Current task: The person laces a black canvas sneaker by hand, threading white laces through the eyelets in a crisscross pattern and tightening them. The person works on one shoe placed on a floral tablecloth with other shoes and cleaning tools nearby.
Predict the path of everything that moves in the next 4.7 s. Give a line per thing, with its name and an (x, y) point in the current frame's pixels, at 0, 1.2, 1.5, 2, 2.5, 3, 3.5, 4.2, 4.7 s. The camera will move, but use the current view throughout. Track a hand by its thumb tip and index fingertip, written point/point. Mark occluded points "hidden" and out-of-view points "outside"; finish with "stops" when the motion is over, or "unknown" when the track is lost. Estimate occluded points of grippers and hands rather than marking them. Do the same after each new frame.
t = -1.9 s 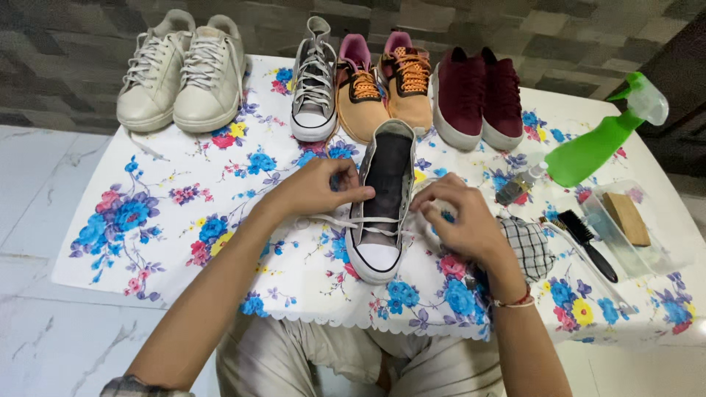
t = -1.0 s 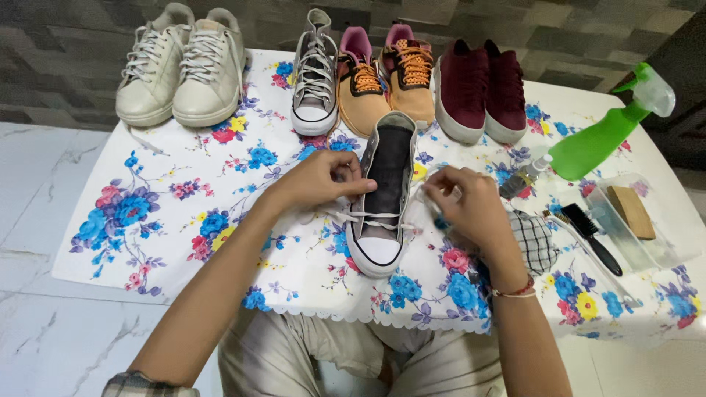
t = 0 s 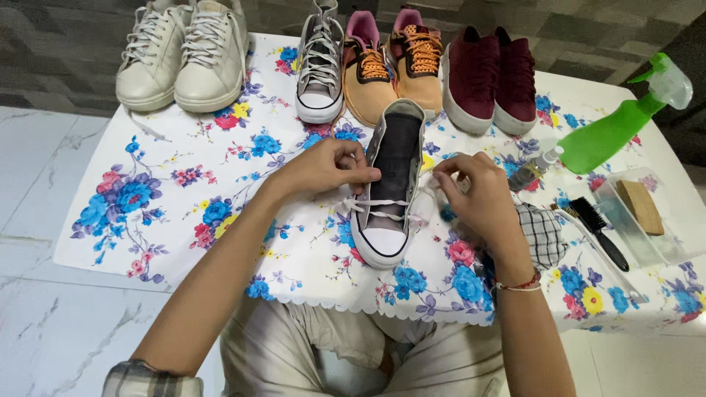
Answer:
left hand: (380, 179)/(366, 180) (380, 178)/(367, 178) (380, 180)/(366, 179) (378, 180)/(367, 180) (373, 171)/(367, 174) (354, 164)/(354, 167) (356, 162)/(352, 170) (358, 163)/(354, 170) (362, 167)/(360, 171)
right hand: (438, 173)/(436, 172) (433, 179)/(431, 174) (462, 165)/(460, 162) (475, 156)/(475, 155) (486, 134)/(489, 131) (492, 132)/(489, 129) (471, 118)/(468, 101) (461, 139)/(456, 114) (467, 163)/(459, 155)

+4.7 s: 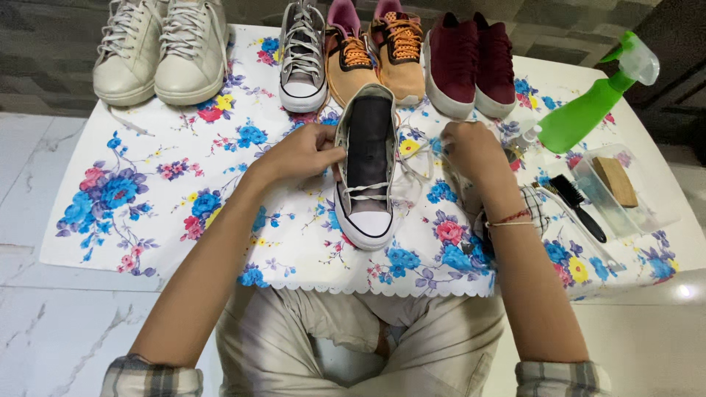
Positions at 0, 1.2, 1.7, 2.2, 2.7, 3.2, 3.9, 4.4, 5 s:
white shoelace: (374, 189) (367, 189) (360, 191) (357, 188) (371, 183) stops
left hand: (350, 153)/(348, 158) (344, 171)/(340, 179) (340, 172)/(344, 177) (338, 176)/(341, 174) (335, 174)/(334, 172) (296, 139)/(294, 136) (342, 163)/(343, 158) (297, 137)/(297, 135) (346, 173)/(345, 160)
right hand: (452, 147)/(444, 140) (371, 167)/(367, 158) (358, 167)/(356, 163) (353, 170)/(353, 170) (385, 131)/(393, 135) (403, 142)/(410, 143) stops

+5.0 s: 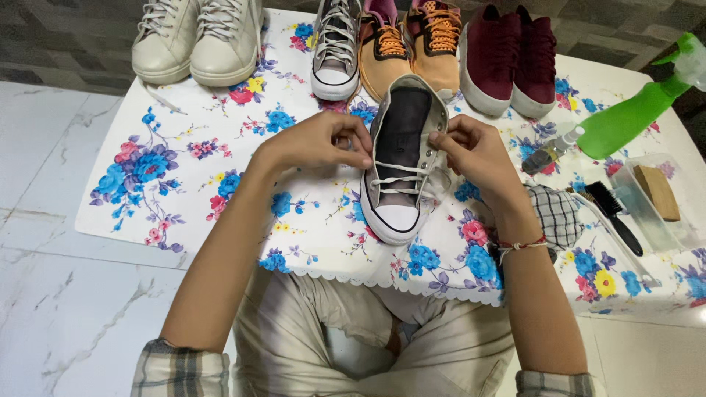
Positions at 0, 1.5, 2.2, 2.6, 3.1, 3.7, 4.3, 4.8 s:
left hand: (370, 165)/(370, 151) (371, 164)/(372, 155) (352, 136)/(352, 131) (346, 140)/(345, 137) (365, 149)/(364, 150) (309, 98)/(296, 121) (319, 113)/(316, 114) (385, 124)/(388, 118)
right hand: (432, 138)/(436, 141) (433, 138)/(437, 140) (436, 141)/(438, 141) (434, 137)/(437, 139) (454, 131)/(449, 134) (450, 114)/(439, 136) (440, 123)/(437, 149) (428, 149)/(432, 158)

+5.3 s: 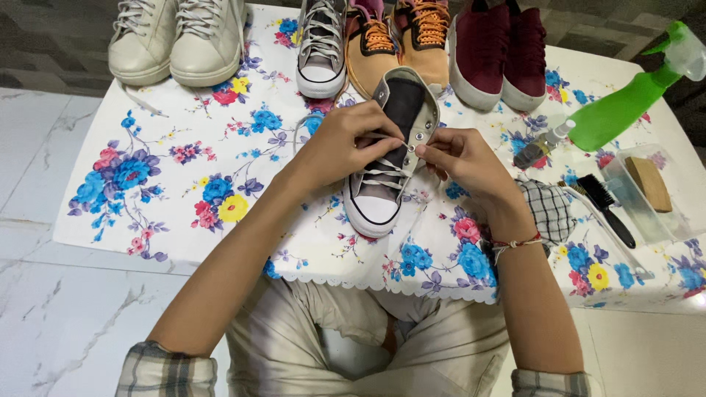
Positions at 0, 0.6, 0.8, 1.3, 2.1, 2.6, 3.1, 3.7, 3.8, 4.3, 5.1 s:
left hand: (400, 143)/(403, 138) (379, 119)/(383, 113) (386, 130)/(390, 124) (394, 142)/(397, 137) (401, 145)/(401, 142) (400, 143)/(401, 140) (399, 145)/(400, 143) (406, 147)/(399, 148) (406, 148)/(399, 146) (406, 145)/(394, 145) (407, 154)/(398, 152)

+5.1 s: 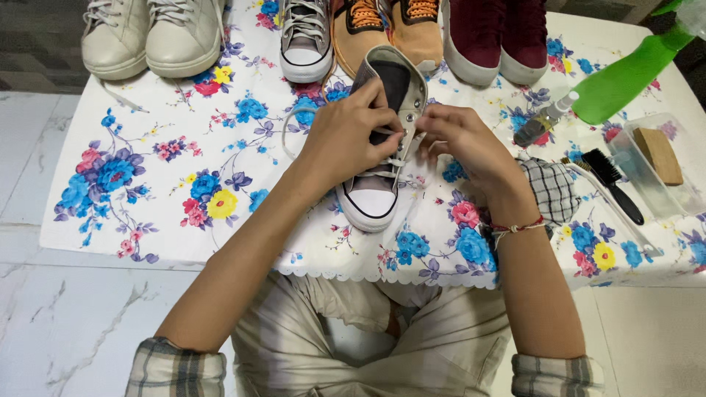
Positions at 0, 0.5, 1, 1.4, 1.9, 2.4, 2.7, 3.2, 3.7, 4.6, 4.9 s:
white shoelace: (381, 161) (375, 153) stops
left hand: (398, 137)/(389, 136) (390, 93)/(386, 99) (365, 99)/(353, 101) (344, 95)/(349, 101) (341, 94)/(348, 103) (342, 93)/(346, 106) (342, 93)/(346, 107) (340, 97)/(345, 105) stops
right hand: (417, 124)/(409, 135) (434, 118)/(430, 120) (501, 73)/(487, 77) (509, 75)/(510, 70) (419, 134)/(414, 127) (443, 110)/(442, 106) (489, 86)/(486, 83) (414, 140)/(411, 120) (422, 130)/(424, 116) (470, 79)/(463, 88) (429, 114)/(432, 100)

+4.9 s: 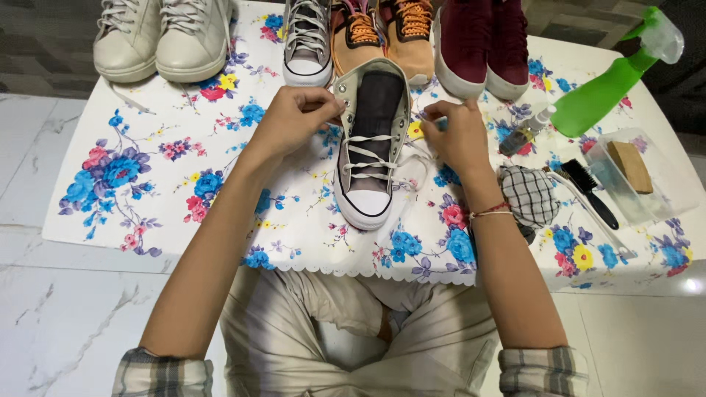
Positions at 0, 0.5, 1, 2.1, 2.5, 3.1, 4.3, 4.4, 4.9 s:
left hand: (341, 106)/(347, 113) (343, 102)/(348, 113) (343, 106)/(347, 114) (346, 120)/(349, 113) (329, 119)/(333, 114) (273, 109)/(269, 105) (330, 115)/(330, 112) (324, 112)/(324, 109) (312, 114)/(323, 94)
right hand: (422, 124)/(425, 112) (482, 74)/(477, 63) (407, 115)/(407, 112) (357, 115)/(357, 115) (391, 95)/(413, 98) (416, 103)/(414, 111) stops

